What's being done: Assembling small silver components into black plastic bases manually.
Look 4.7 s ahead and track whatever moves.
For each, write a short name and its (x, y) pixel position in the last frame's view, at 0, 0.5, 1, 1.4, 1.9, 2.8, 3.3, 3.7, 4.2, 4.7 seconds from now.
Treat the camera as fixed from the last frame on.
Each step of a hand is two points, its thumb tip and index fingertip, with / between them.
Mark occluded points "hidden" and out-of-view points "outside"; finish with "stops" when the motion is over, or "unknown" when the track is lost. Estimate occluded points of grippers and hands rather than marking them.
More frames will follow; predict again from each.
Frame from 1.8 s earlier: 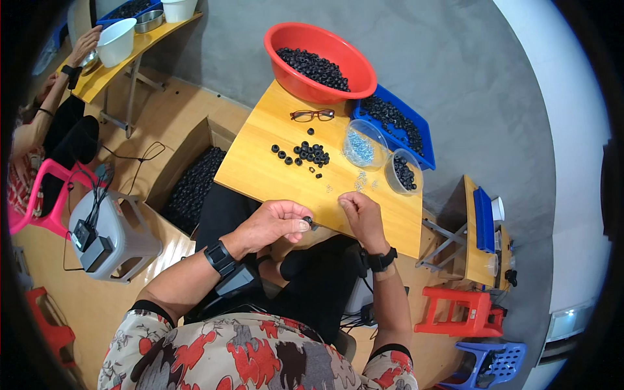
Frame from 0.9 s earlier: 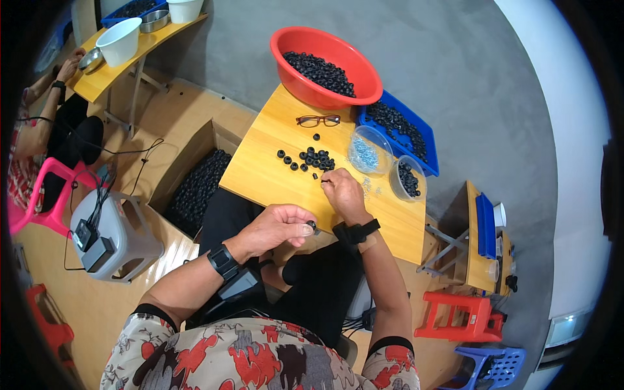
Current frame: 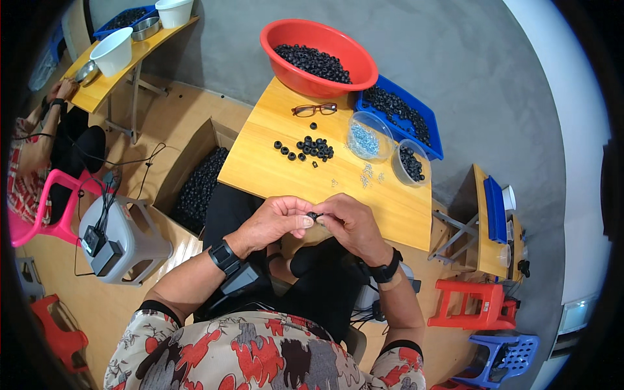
left hand: (308, 219)/(316, 212) (310, 221)/(319, 216) (311, 222)/(319, 216) (313, 221)/(319, 221) (311, 216)/(318, 221) (306, 205)/(317, 213) (309, 211)/(315, 220) (311, 213)/(316, 221) (311, 221)/(316, 232) (314, 222)/(319, 233)
right hand: (324, 219)/(318, 209) (324, 221)/(317, 211) (323, 223)/(316, 213) (322, 225)/(316, 216) (317, 227)/(316, 211) (312, 223)/(325, 213) (306, 227)/(321, 218) (307, 229)/(326, 215) (313, 231)/(331, 223) (313, 234)/(328, 225)

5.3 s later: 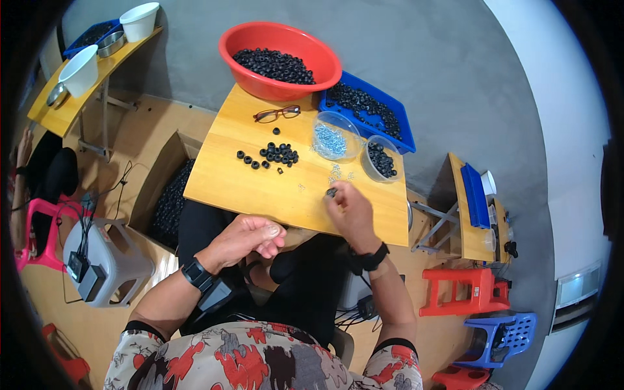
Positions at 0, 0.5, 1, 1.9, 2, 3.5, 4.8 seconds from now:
black plastic round base: hidden hidden hidden (293, 174) (293, 175) (279, 219) (278, 222)
left hand: (274, 227)/(282, 235) (272, 227)/(279, 237) (278, 231)/(283, 240) (281, 232)/(284, 242) (280, 231)/(284, 241) (275, 224)/(280, 215) (274, 227)/(280, 219)
right hand: (325, 200)/(332, 188) (380, 161)/(386, 151) (299, 165)/(294, 148) (297, 177)/(291, 172) (297, 178)/(291, 172) (282, 229)/(284, 213) (310, 190)/(309, 185)

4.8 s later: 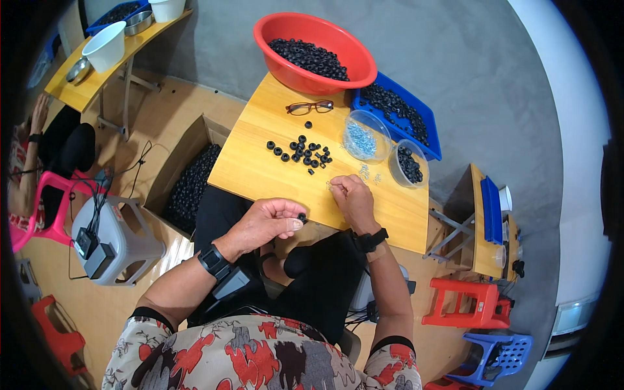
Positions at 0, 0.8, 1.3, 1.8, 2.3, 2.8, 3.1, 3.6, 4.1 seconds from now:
small black plastic plunger: (311, 172) (311, 172) (311, 172) (311, 172) (311, 172) (311, 172) (309, 173) (310, 213) (306, 218)
small silver spring: (330, 184) (331, 192) (309, 216) hidden hidden hidden hidden hidden hidden
right hand: (335, 188)/(335, 182) (335, 196)/(336, 190) (316, 218)/(317, 214) (314, 223)/(315, 218) (317, 216)/(315, 206) (317, 180)/(318, 171) (314, 176)/(314, 168) (318, 218)/(315, 207) (314, 220)/(311, 210)

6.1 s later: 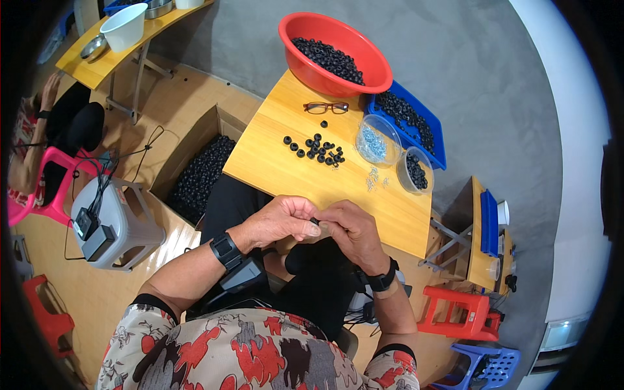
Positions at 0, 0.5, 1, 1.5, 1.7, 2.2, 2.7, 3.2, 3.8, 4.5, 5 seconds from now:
black plastic round base: (314, 221) (318, 216) (321, 212) (322, 219) (325, 221) (332, 214) (339, 208) hidden hidden hidden hidden
left hand: (317, 228)/(319, 222) (319, 218)/(323, 221) (317, 207)/(321, 213) (316, 210)/(321, 218) (320, 219)/(324, 227) (321, 225)/(325, 229) (315, 215)/(320, 221) (311, 217)/(314, 223) (314, 224)/(318, 227) (362, 261)/(368, 240) (353, 289)/(360, 268)
right hand: (326, 225)/(320, 214) (328, 224)/(324, 213) (312, 229)/(335, 210) (315, 227)/(332, 215) (320, 229)/(337, 221) (316, 233)/(331, 225) (331, 215)/(340, 202) (426, 173)/(435, 165) (371, 178)/(372, 173) (360, 164)/(374, 144) (355, 169)/(387, 144)

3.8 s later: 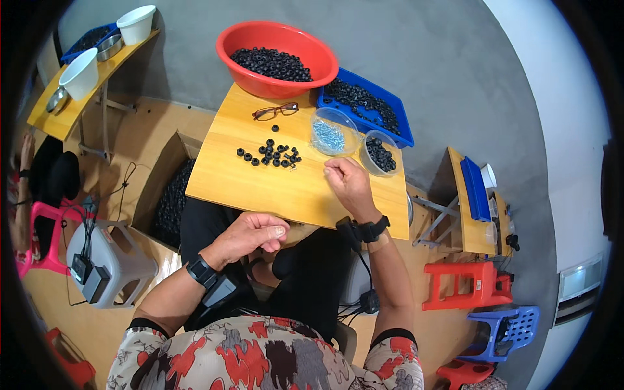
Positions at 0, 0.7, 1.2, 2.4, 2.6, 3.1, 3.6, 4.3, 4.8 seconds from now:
left hand: (280, 228)/(286, 230) (331, 256)/(336, 234) (329, 285)/(332, 263) (325, 293)/(338, 271) (315, 295)/(334, 263) (277, 240)/(284, 233) (267, 232)/(273, 225) (259, 209)/(269, 209) (301, 254)/(308, 239)
right hand: (329, 171)/(329, 166) (305, 161)/(316, 137) (300, 167)/(326, 134) (285, 203)/(299, 178) (334, 185)/(324, 169) (309, 213)/(310, 206) (329, 184)/(329, 180) (327, 185)/(331, 176) (358, 157)/(357, 150)

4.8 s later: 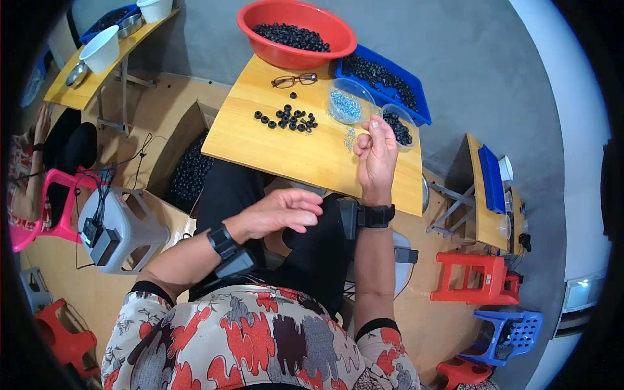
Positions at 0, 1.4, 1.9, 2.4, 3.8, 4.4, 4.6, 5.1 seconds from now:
black plastic round base: hidden hidden hidden hidden hidden (307, 133) (311, 139) (284, 182)
left hand: (312, 216)/(320, 203) (342, 254)/(338, 249) (311, 225)/(310, 225) (279, 202)/(283, 207) (276, 199)/(281, 203) (273, 196)/(280, 199) unknown
right hand: (374, 123)/(372, 118) (323, 112)/(330, 99) (340, 132)/(332, 128) (347, 161)/(349, 156) (319, 154)/(321, 147) (306, 137)/(306, 129) (310, 142)/(310, 133) (284, 189)/(290, 167)

